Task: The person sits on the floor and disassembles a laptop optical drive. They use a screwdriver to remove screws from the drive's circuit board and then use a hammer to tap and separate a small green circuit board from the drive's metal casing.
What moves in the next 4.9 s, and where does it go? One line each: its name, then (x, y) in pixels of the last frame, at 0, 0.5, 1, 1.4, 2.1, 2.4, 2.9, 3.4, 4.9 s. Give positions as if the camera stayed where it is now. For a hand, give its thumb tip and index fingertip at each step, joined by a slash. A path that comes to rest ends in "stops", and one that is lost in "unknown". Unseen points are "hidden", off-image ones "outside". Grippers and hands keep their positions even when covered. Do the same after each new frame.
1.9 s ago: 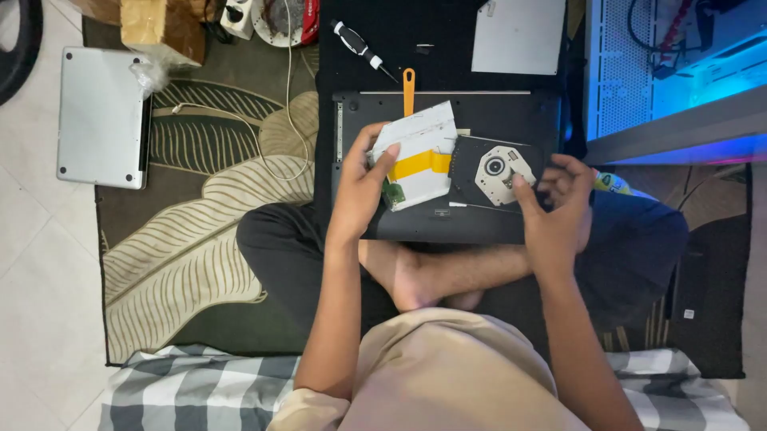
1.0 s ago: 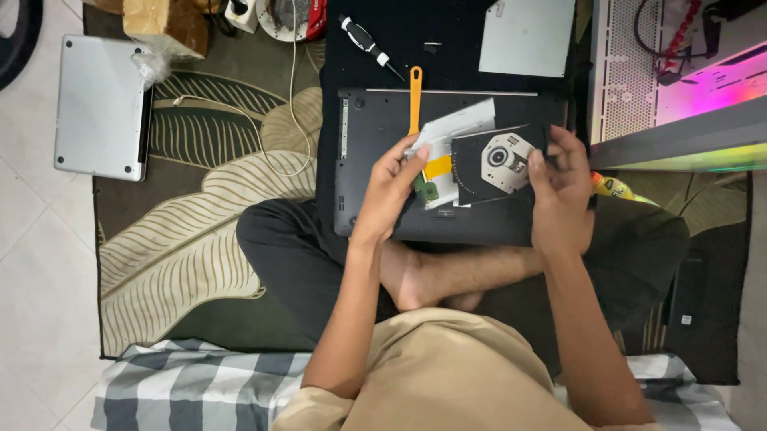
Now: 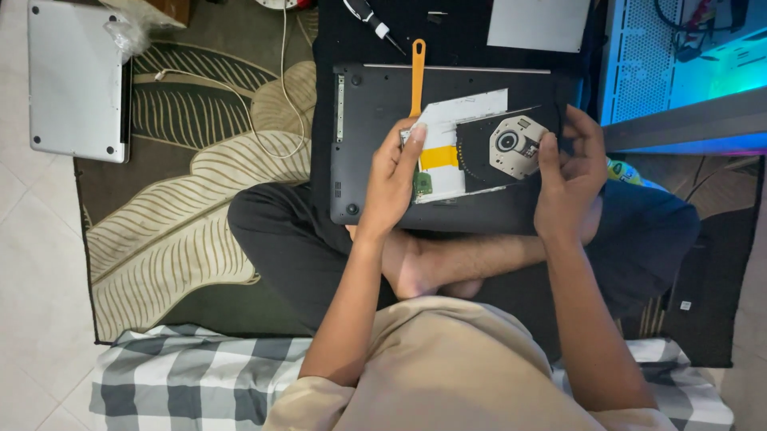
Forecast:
left hand: (418, 130)/(441, 124) (419, 128)/(413, 94) (453, 159)/(441, 141) (454, 144)/(445, 147) (435, 145)/(435, 140) (447, 147)/(434, 109) (443, 152)/(412, 98) (443, 154)/(415, 100) (440, 150)/(419, 106)
right hand: (554, 136)/(567, 109) (573, 129)/(586, 98) (548, 143)/(564, 105) (502, 171)/(535, 103) (519, 146)/(544, 95) (564, 141)/(583, 105) (574, 145)/(597, 110) (574, 148)/(601, 111) (566, 144)/(602, 117)

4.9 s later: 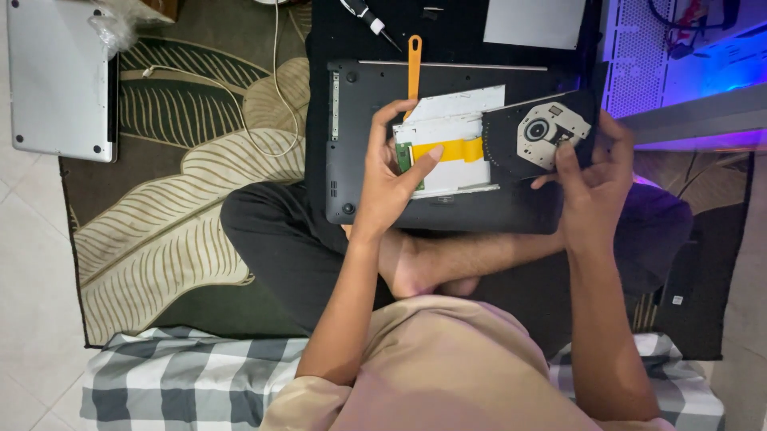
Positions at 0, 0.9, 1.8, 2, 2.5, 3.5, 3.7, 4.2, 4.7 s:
opened laptop optical drive with yellow ribbon cable: (489, 141) (490, 145) (493, 149) (492, 149) (478, 127) (475, 121) (476, 122) (489, 141) (489, 145)
left hand: (437, 151)/(415, 106) (434, 149)/(419, 113) (437, 150)/(425, 119) (437, 151)/(425, 118) (421, 137)/(404, 106) (416, 133)/(397, 104) (420, 132)/(401, 104) (433, 144)/(424, 116) (435, 149)/(428, 121)
right hand: (562, 144)/(598, 116) (553, 149)/(592, 123) (531, 175)/(583, 142) (537, 175)/(579, 134) (537, 158)/(547, 139) (525, 147)/(522, 150) (529, 150)/(525, 151) (566, 118)/(588, 85) (548, 126)/(544, 120)

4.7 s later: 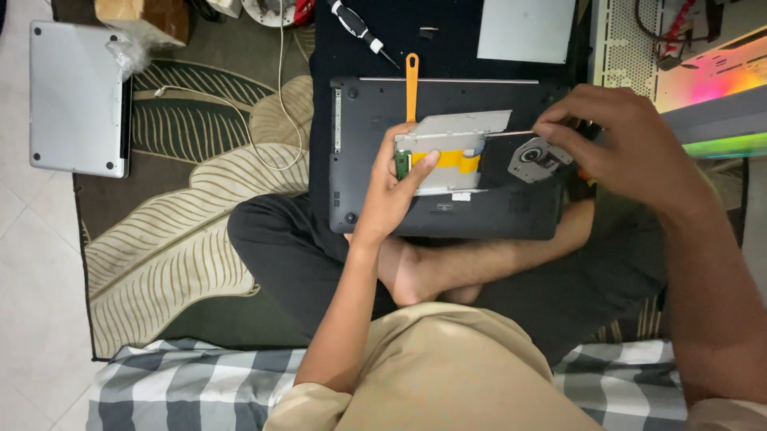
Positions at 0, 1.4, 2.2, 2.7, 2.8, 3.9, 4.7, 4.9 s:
opened laptop optical drive with yellow ribbon cable: (484, 153) (459, 164) (461, 164) (460, 165) (460, 166) (454, 128) (468, 139) (471, 141)
left hand: (433, 157)/(426, 132) (424, 145)/(411, 155) (425, 144)/(408, 145) (424, 140)/(412, 138) (424, 139)/(412, 137) (458, 141)/(430, 120) (451, 148)/(438, 127) (453, 149)/(440, 125)
right hand: (540, 134)/(536, 129) (492, 142)/(495, 138) (490, 148)/(486, 134) (490, 143)/(491, 143) (492, 146)/(492, 142) (495, 134)/(483, 140) (508, 142)/(492, 147) (510, 150)/(496, 144)

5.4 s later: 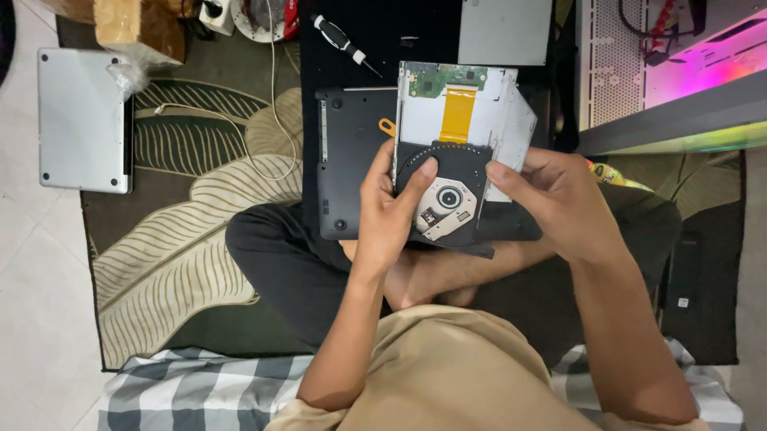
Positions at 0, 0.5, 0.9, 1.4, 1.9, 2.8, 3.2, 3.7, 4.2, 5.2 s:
opened laptop optical drive with yellow ribbon cable: (455, 151) (456, 148) (453, 150) (461, 157) (459, 168) (454, 173) (456, 174) (453, 173) (411, 206) (445, 198)
left hand: (434, 163)/(423, 133) (437, 160)/(420, 132) (436, 166)/(423, 163) (439, 183)/(437, 164) (430, 188)/(435, 203) (436, 192)/(435, 187) (439, 192)/(438, 200) (433, 196)/(431, 189) (411, 238)/(391, 197) (360, 198)/(355, 167)
right hand: (490, 172)/(482, 161) (479, 155)/(471, 151) (472, 162)/(468, 162) (488, 172)/(485, 146) (491, 161)/(491, 176) (486, 168)/(482, 172) (488, 167)/(485, 172) (475, 172)/(478, 171) (474, 223)/(480, 205) (547, 176)/(542, 159)

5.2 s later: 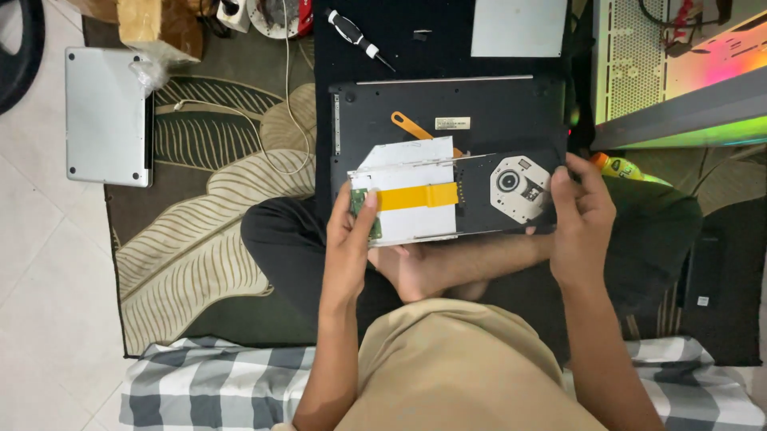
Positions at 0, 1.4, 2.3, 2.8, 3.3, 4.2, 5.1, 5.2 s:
opened laptop optical drive with yellow ribbon cable: (458, 193) (449, 189) (442, 225) (441, 258) (438, 270) (439, 270) (452, 195) (458, 191)
left hand: (373, 192)/(368, 162) (366, 188)/(369, 167) (345, 249)/(357, 232) (345, 289)/(349, 296) (341, 299)/(338, 316) (343, 298)/(340, 315) (408, 207)/(403, 186) (392, 202)/(384, 182)
right hand: (561, 171)/(557, 155) (557, 166)/(559, 150) (544, 219)/(558, 207) (550, 264)/(568, 242) (570, 268)/(579, 270) (571, 267)/(580, 274) (516, 190)/(523, 166) (554, 176)/(556, 155)

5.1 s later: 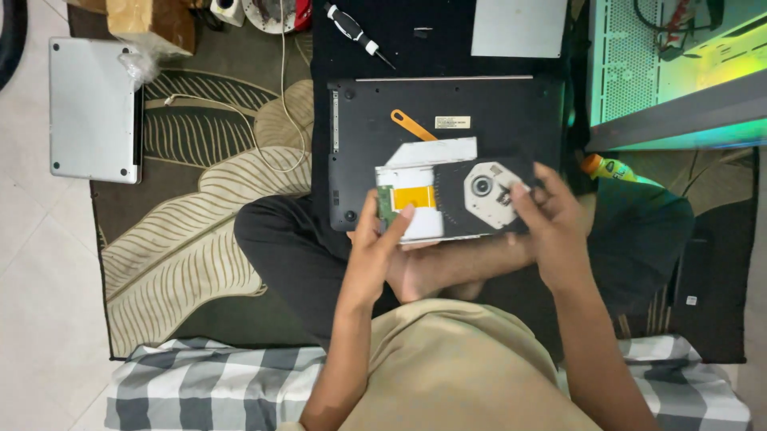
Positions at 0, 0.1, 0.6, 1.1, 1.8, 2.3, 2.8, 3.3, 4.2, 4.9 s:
opened laptop optical drive with yellow ribbon cable: (453, 194) (459, 189) (370, 213) (306, 253) (394, 171) (405, 175) (404, 178) (403, 179) (406, 181) (385, 186)
orange-handled scraper tool: (418, 129) (418, 129) (418, 129) (415, 148) (509, 22) (495, 12) hidden hidden (433, 111) (433, 111)
left hand: (410, 206)/(404, 184) (393, 200)/(385, 180) (347, 220)/(328, 194) (285, 256)/(278, 239) (395, 157)/(368, 125) (404, 174)/(399, 146) (407, 177)/(395, 142) (404, 177)/(392, 142) (404, 176)/(398, 147) (384, 167)/(373, 135)
right hand: (516, 189)/(523, 166) (554, 176)/(556, 155) (438, 274)/(439, 243) (446, 169)/(462, 144) (530, 31)/(539, 32) (524, 33)/(523, 22) (436, 116)/(433, 112) (396, 56)/(393, 51) outside (438, 75)/(434, 67)

